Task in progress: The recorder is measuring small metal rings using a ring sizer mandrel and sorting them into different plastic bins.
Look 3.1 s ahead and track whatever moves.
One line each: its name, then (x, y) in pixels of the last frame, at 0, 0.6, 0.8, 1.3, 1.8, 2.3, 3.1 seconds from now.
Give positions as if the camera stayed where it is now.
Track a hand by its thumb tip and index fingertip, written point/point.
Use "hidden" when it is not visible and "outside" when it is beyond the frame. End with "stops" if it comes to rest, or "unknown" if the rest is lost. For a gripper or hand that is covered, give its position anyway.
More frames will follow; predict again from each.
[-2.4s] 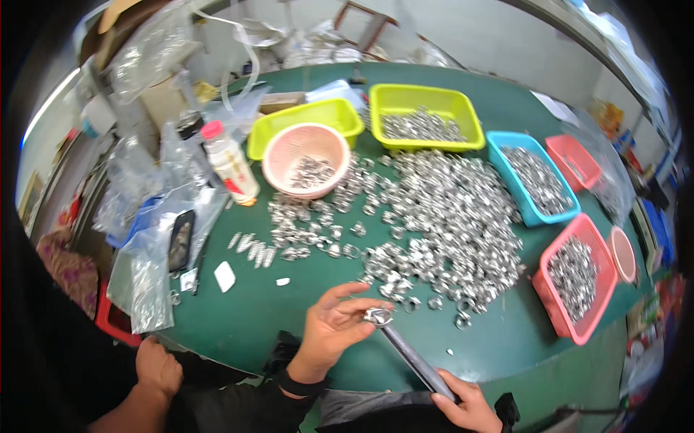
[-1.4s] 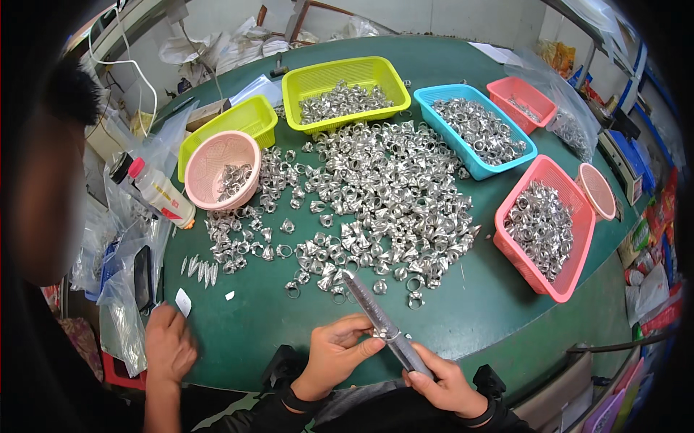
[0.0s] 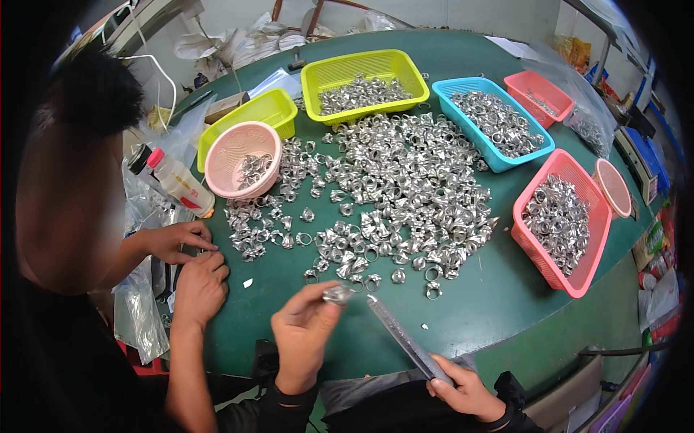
grey ring sizer mandrel: (411, 344) (401, 325) (407, 316) (403, 326) (461, 327) (462, 362) (502, 339)
silver metal ring: (338, 294) (400, 331) (405, 324) (402, 327) (471, 329) (456, 364) hidden
left hand: (335, 305)/(331, 282) (397, 345)/(397, 322) (396, 343)/(394, 310) (406, 337)/(400, 320) (476, 338)/(471, 321) (478, 370)/(466, 351) (495, 332)/(494, 308)
right hand: (432, 385)/(426, 356) (422, 375)/(418, 341) (428, 368)/(420, 336) (427, 376)/(422, 342) (476, 375)/(474, 340) (488, 397)/(483, 370) (498, 369)/(503, 370)

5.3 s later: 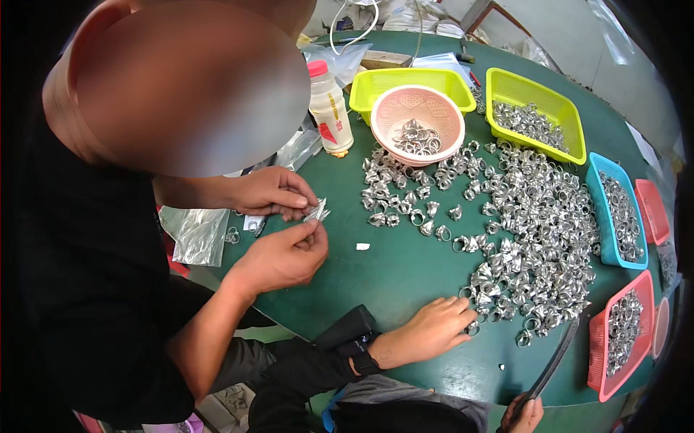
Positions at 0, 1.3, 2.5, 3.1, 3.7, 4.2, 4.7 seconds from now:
grey ring sizer mandrel: (551, 368) (546, 374) (506, 372) (538, 349) (533, 342) (519, 338) (506, 328)
silver metal ring: (473, 328) (484, 340) (463, 327) stops
silver feather-shaped piece: hidden hidden hidden hidden hidden (326, 225) (403, 277)
left hand: (468, 339)/(466, 320) (474, 346)/(481, 330) (468, 332)/(475, 323) (363, 246)/(341, 219) (319, 229)/(313, 217) (322, 234)/(315, 232) (392, 285)/(393, 269)
right hand: (531, 396)/(516, 404) (527, 398)/(513, 404) (494, 406)/(492, 410) (521, 387)/(511, 390) (517, 381)/(508, 383) (505, 378)/(498, 377) (496, 373)/(489, 371)

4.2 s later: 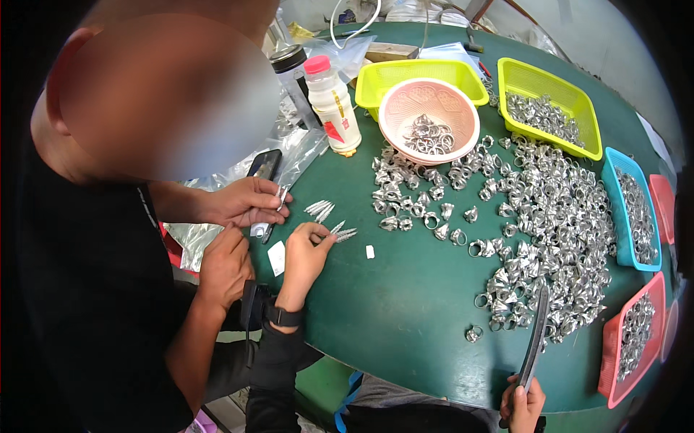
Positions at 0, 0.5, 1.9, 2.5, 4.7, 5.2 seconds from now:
grey ring sizer mandrel: (535, 344) (522, 334) hidden (522, 333) (565, 365) (538, 365)
silver feather-shaped piece: (336, 228) (419, 285) (421, 287) (416, 292) (346, 236) (346, 236)
left hand: (332, 237)/(325, 236) (406, 294)/(407, 279) (407, 303)/(407, 288) (407, 300)/(400, 280) unknown

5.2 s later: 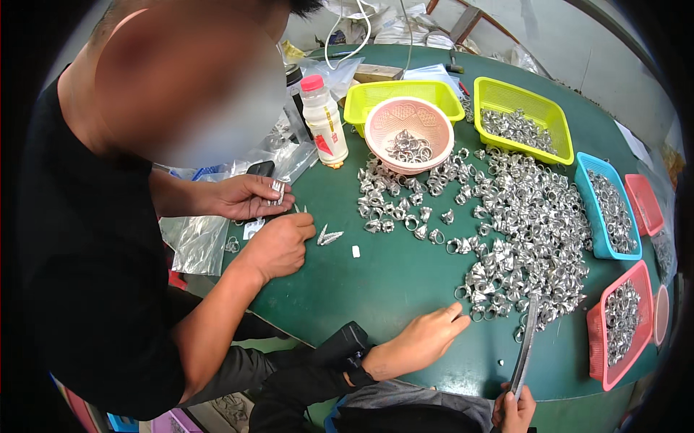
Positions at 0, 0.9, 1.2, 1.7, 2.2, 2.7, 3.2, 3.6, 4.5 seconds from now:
grey ring sizer mandrel: (525, 352) (529, 333) (529, 333) (518, 331) (450, 326) (444, 325) (431, 328) (430, 328) (443, 329)
silver feather-shaped piece: (322, 234) (355, 244) (380, 259) (389, 251) (409, 254) (403, 261) (397, 254) (394, 258) (390, 272)
left hand: (458, 336)/(460, 325) (341, 261)/(343, 244) (364, 274)/(368, 266) (373, 265)/(372, 247) (388, 264)/(385, 253) (385, 268)/(383, 257) (385, 273)/(379, 245) (383, 276)/(378, 247) (374, 268)/(373, 258)
right hand: (511, 392)/(505, 400) (507, 376)/(503, 375) (507, 375)/(503, 372) (497, 378)/(496, 368) (459, 382)/(473, 347) (453, 380)/(468, 347) (447, 381)/(458, 350) (446, 381)/(456, 350) (450, 380)/(464, 349)

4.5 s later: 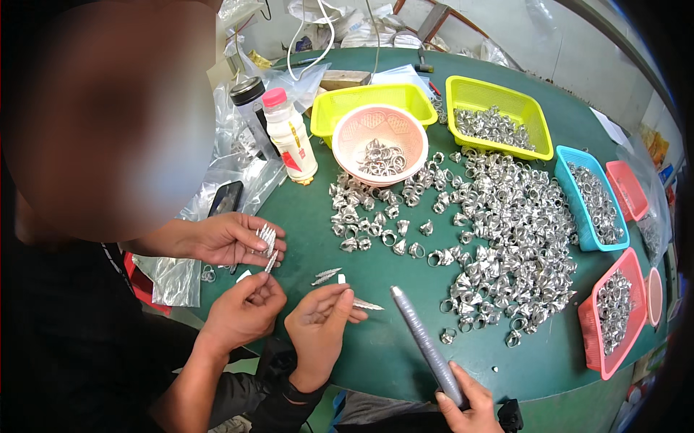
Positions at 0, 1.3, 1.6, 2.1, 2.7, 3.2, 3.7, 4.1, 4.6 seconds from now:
grey ring sizer mandrel: (429, 349) (519, 354) (495, 363) (478, 387) (476, 373) (461, 379) (467, 376) (447, 363) (467, 378)
silver metal ring: (448, 336) hidden (423, 333) (449, 343) (470, 373) (438, 337) (462, 379) (443, 362) (464, 383)
silver feather-shaped piece: (367, 305) (310, 272) (310, 272) (310, 272) (310, 272) (310, 272) (310, 272) hidden hidden
left hand: (350, 297)/(348, 286) (447, 344)/(453, 331) (426, 339)/(430, 326) (440, 359)/(451, 331) (465, 384)/(473, 342) (434, 356)/(440, 336) (454, 393)/(460, 377) (443, 377)/(447, 360) (461, 391)/(460, 376)
right hand: (442, 397)/(453, 366) (505, 399)/(519, 376) (487, 409)/(504, 380) (484, 424)/(492, 399) (479, 417)/(487, 390) (470, 420)/(478, 393) (471, 420)/(479, 394) (459, 413)/(464, 381) (469, 423)/(477, 393)

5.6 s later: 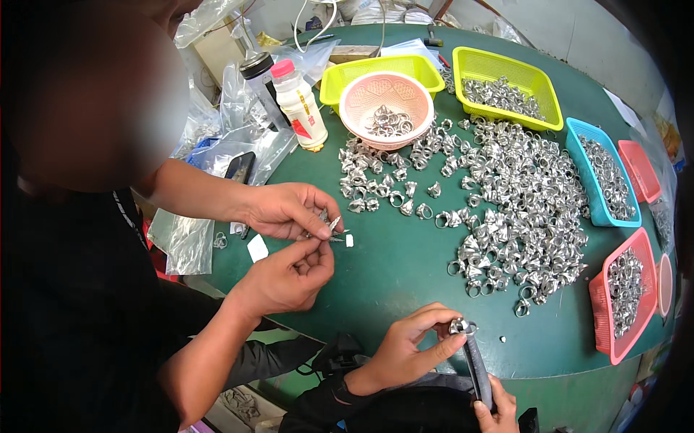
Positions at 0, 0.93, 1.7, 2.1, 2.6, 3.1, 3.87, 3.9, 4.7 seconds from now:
grey ring sizer mandrel: (477, 368) (467, 335) (466, 330) (467, 330) (462, 339) (492, 371) (561, 354) (559, 354) (512, 349)
silver metal ring: (462, 327) (464, 331) (457, 326) (465, 320) (455, 318) (408, 285) hidden hidden hidden
left hand: (460, 342)/(463, 319) (463, 346)/(462, 327) (461, 345)/(467, 322) (458, 339)/(464, 315) (454, 323)/(460, 319) (416, 289)/(411, 292) (519, 274)/(525, 258) (517, 277)/(523, 261) (465, 313)/(467, 272)
right hand: (478, 403)/(488, 376) (467, 388)/(474, 354) (475, 386)/(483, 353) (472, 384)/(470, 349) (471, 386)/(461, 353) (499, 413)/(496, 384) (551, 392)/(551, 369) (549, 392)/(549, 368) (501, 394)/(511, 365)

